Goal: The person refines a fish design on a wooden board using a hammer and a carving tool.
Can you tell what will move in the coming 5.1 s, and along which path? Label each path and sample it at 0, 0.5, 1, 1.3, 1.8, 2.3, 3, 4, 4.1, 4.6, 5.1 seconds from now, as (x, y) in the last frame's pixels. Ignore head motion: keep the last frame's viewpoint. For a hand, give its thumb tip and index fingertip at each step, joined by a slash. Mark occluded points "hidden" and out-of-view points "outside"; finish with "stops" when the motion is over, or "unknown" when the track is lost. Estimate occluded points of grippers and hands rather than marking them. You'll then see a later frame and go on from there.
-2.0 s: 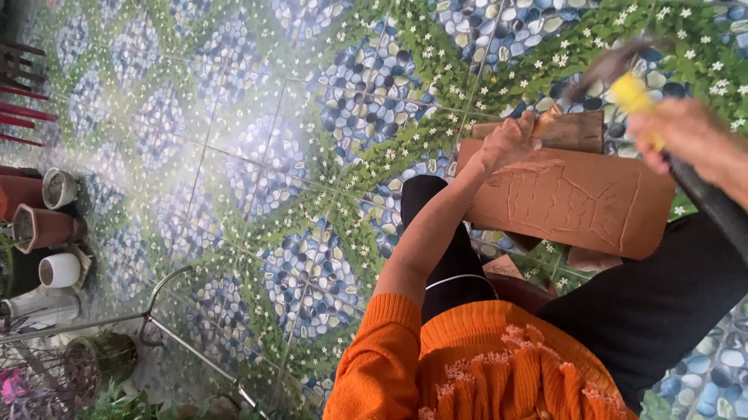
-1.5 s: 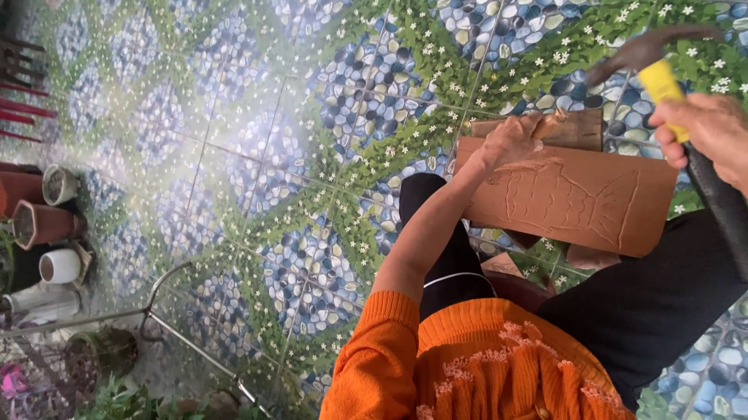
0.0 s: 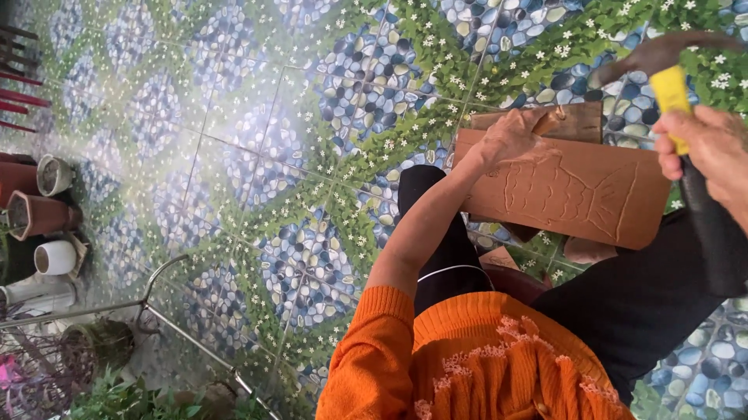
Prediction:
claw hammer with yellow and black handle: (678, 126) (654, 153) (680, 128) (657, 125) (629, 129) (640, 114) (647, 120) (638, 112) (626, 129) (639, 128) (619, 122)
wooden-handled carving chisel: (532, 132) (534, 138) (521, 123) (521, 126) (516, 127) (514, 124) (512, 120) (511, 124) stops
left hand: (555, 150)/(544, 123) (555, 138)/(554, 128) (528, 118)/(538, 103) (539, 114)/(537, 109) (528, 119)/(530, 112) (517, 133)/(528, 103) (522, 127)/(525, 90) (517, 130)/(522, 100) (518, 131)/(526, 98) (515, 125)/(523, 93) (515, 127)/(518, 103)
right hand: (669, 116)/(663, 127) (643, 149)/(640, 165) (668, 119)/(662, 130) (645, 117)/(639, 132) (615, 128)/(613, 140) (628, 112)/(623, 121) (635, 115)/(631, 127) (619, 110)/(619, 120) (609, 126)/(612, 144) (626, 124)/(623, 137) (602, 123)/(609, 134)

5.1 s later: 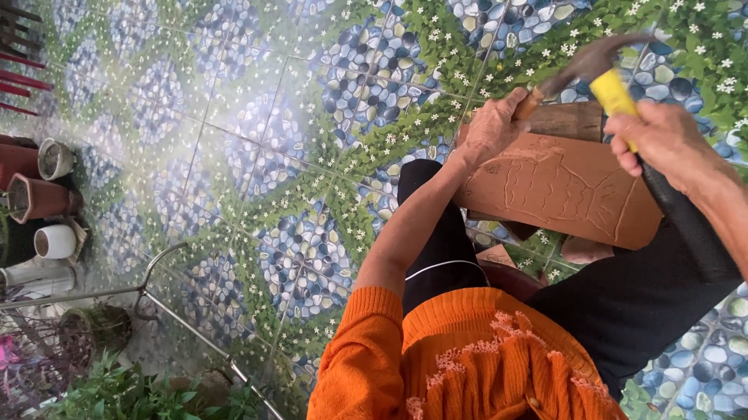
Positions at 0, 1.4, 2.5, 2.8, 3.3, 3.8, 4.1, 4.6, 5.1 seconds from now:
claw hammer with yellow and black handle: (626, 123) (669, 108) (639, 102) (635, 111) (641, 104) (638, 112) (633, 114) (639, 119) (642, 124)
right hand: (609, 123)/(616, 134) (657, 103)/(650, 112) (622, 100)/(621, 113) (620, 108)/(619, 115) (623, 104)/(624, 114) (626, 106)/(622, 119) (620, 112)/(619, 123) (628, 112)/(622, 130) (629, 117)/(624, 133)

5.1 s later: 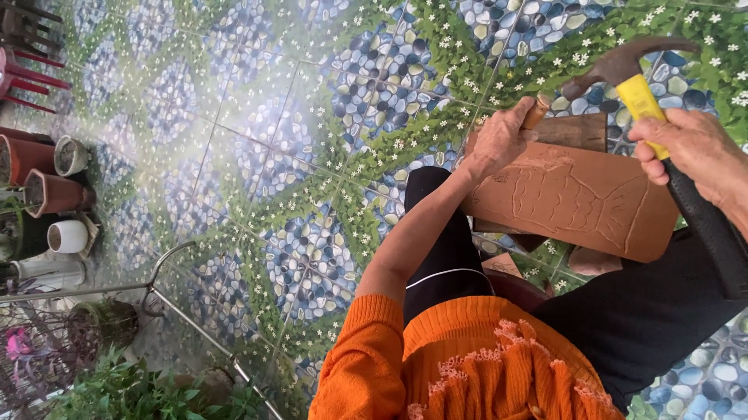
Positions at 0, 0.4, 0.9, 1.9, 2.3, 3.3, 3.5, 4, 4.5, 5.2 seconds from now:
claw hammer with yellow and black handle: (652, 129) (642, 126) (650, 121) (663, 127) (671, 122) (658, 140) (661, 139) (645, 160) (664, 150) (678, 154)
wooden-handled carving chisel: (520, 129) (525, 132) (530, 135) (535, 135) (539, 137) (540, 142) stops
left hand: (525, 135)/(533, 104) (525, 135)/(535, 107) (531, 137)/(543, 110) (541, 129)/(551, 109) (540, 130)/(547, 119) (562, 148)/(551, 128) (552, 137)/(552, 128) (565, 138)/(550, 139) (534, 145)/(549, 141) (538, 143)/(549, 145)
right hand: (640, 123)/(634, 139) (628, 122)/(626, 135) (636, 119)/(634, 130) (650, 124)/(646, 135) (657, 117)/(657, 124) (645, 136)/(644, 142) (652, 134)/(644, 147) (632, 156)/(630, 166) (655, 143)/(648, 153) (668, 146)/(664, 156)

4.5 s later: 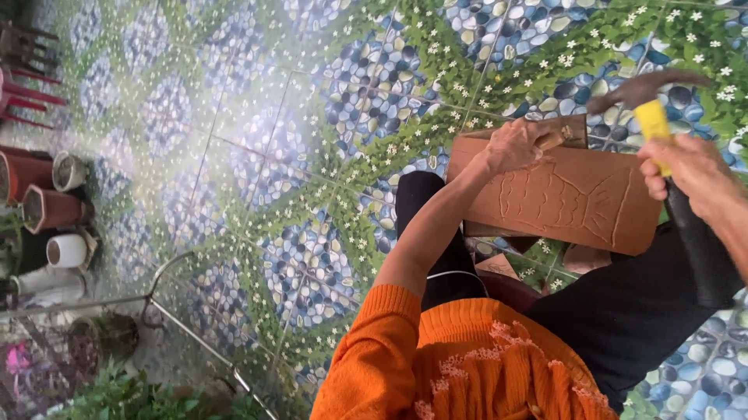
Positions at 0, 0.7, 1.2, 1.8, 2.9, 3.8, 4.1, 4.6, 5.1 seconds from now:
claw hammer with yellow and black handle: (659, 150) (674, 154) (645, 175) (652, 162) (632, 137) (624, 151) (626, 148) (661, 121) (642, 143)
wooden-handled carving chisel: (533, 147) (538, 147) (537, 149) (522, 128) (518, 135) (508, 134) (511, 135) (517, 139) (524, 139)
left hand: (532, 147)/(547, 142) (536, 144)/(546, 146) (539, 149)/(547, 147) (528, 134)/(532, 114) (521, 143)/(526, 126) (516, 140)/(522, 112) (518, 142)/(524, 122) (521, 143)/(529, 130) (526, 141)/(537, 128)
right hand: (651, 144)/(644, 154) (664, 147)/(659, 157) (633, 171)/(628, 181) (642, 156)/(635, 165) (618, 132)/(615, 143) (613, 147)/(606, 160) (615, 144)/(610, 154) (643, 124)/(651, 137) (627, 144)/(633, 156)

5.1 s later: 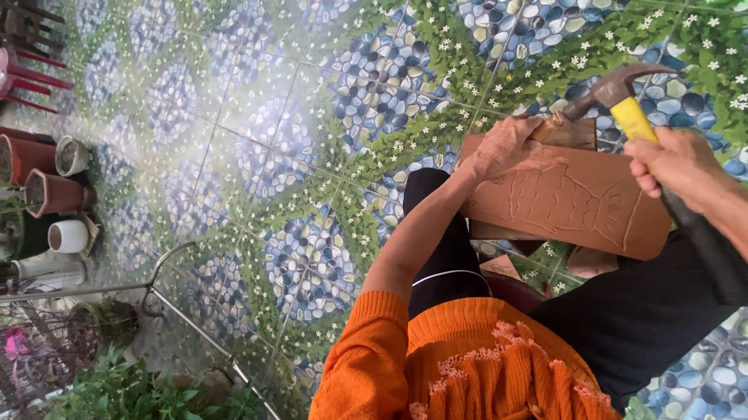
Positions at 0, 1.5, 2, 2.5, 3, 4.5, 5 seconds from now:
claw hammer with yellow and black handle: (645, 146) (512, 278) (513, 279) (533, 277) (537, 282) (619, 191) (637, 156)
wooden-handled carving chisel: (527, 141) (468, 194) (475, 203) (482, 207) (482, 210) (519, 150) (521, 144)
left hand: (528, 143)/(540, 130) (484, 196)/(475, 181) (491, 206)/(484, 193) (497, 219)/(494, 205) (492, 220)/(489, 204) (534, 157)/(531, 130) (528, 150)/(536, 126)
right hand: (630, 147)/(637, 159) (496, 274)/(501, 261) (492, 281)/(496, 261) (518, 278)/(524, 261) (525, 287)/(529, 266) (610, 181)/(600, 181) (627, 135)/(616, 145)

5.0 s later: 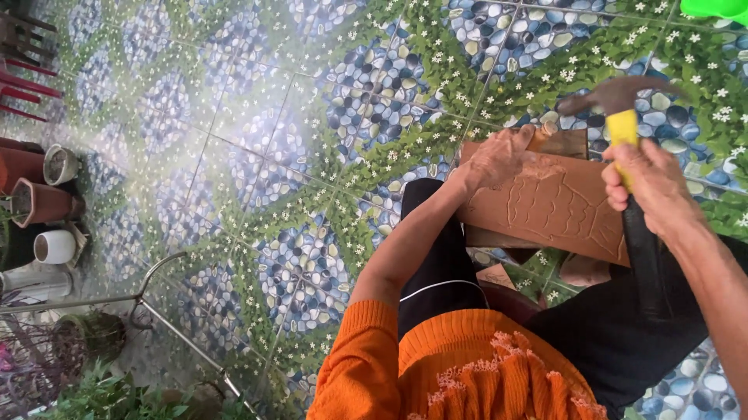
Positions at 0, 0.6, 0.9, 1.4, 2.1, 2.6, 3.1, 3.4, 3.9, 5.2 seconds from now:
claw hammer with yellow and black handle: (628, 163) (640, 153) (641, 152) (655, 132) (661, 134) (646, 150) (651, 153) (640, 157) (654, 136) (648, 136)
wooden-handled carving chisel: (515, 150) (521, 147) (524, 146) (523, 144) (530, 146) (528, 146) (525, 142) (519, 136) (518, 138) (513, 141)
left hand: (522, 156)/(530, 133) (531, 149)/(528, 134) (534, 145)/(528, 134) (533, 143)/(539, 132) (539, 147)/(530, 133) (536, 144)/(531, 134) (540, 141)/(523, 129) (531, 138)/(521, 121) (532, 141)/(521, 120) (526, 146)/(516, 129)
right hand: (617, 143)/(607, 153) (629, 143)/(621, 153) (629, 144)/(622, 154) (639, 124)/(635, 129) (645, 125)/(642, 128) (631, 139)/(626, 150) (639, 139)/(631, 150) (628, 144)/(623, 157) (642, 123)/(634, 132) (633, 122)/(628, 132)

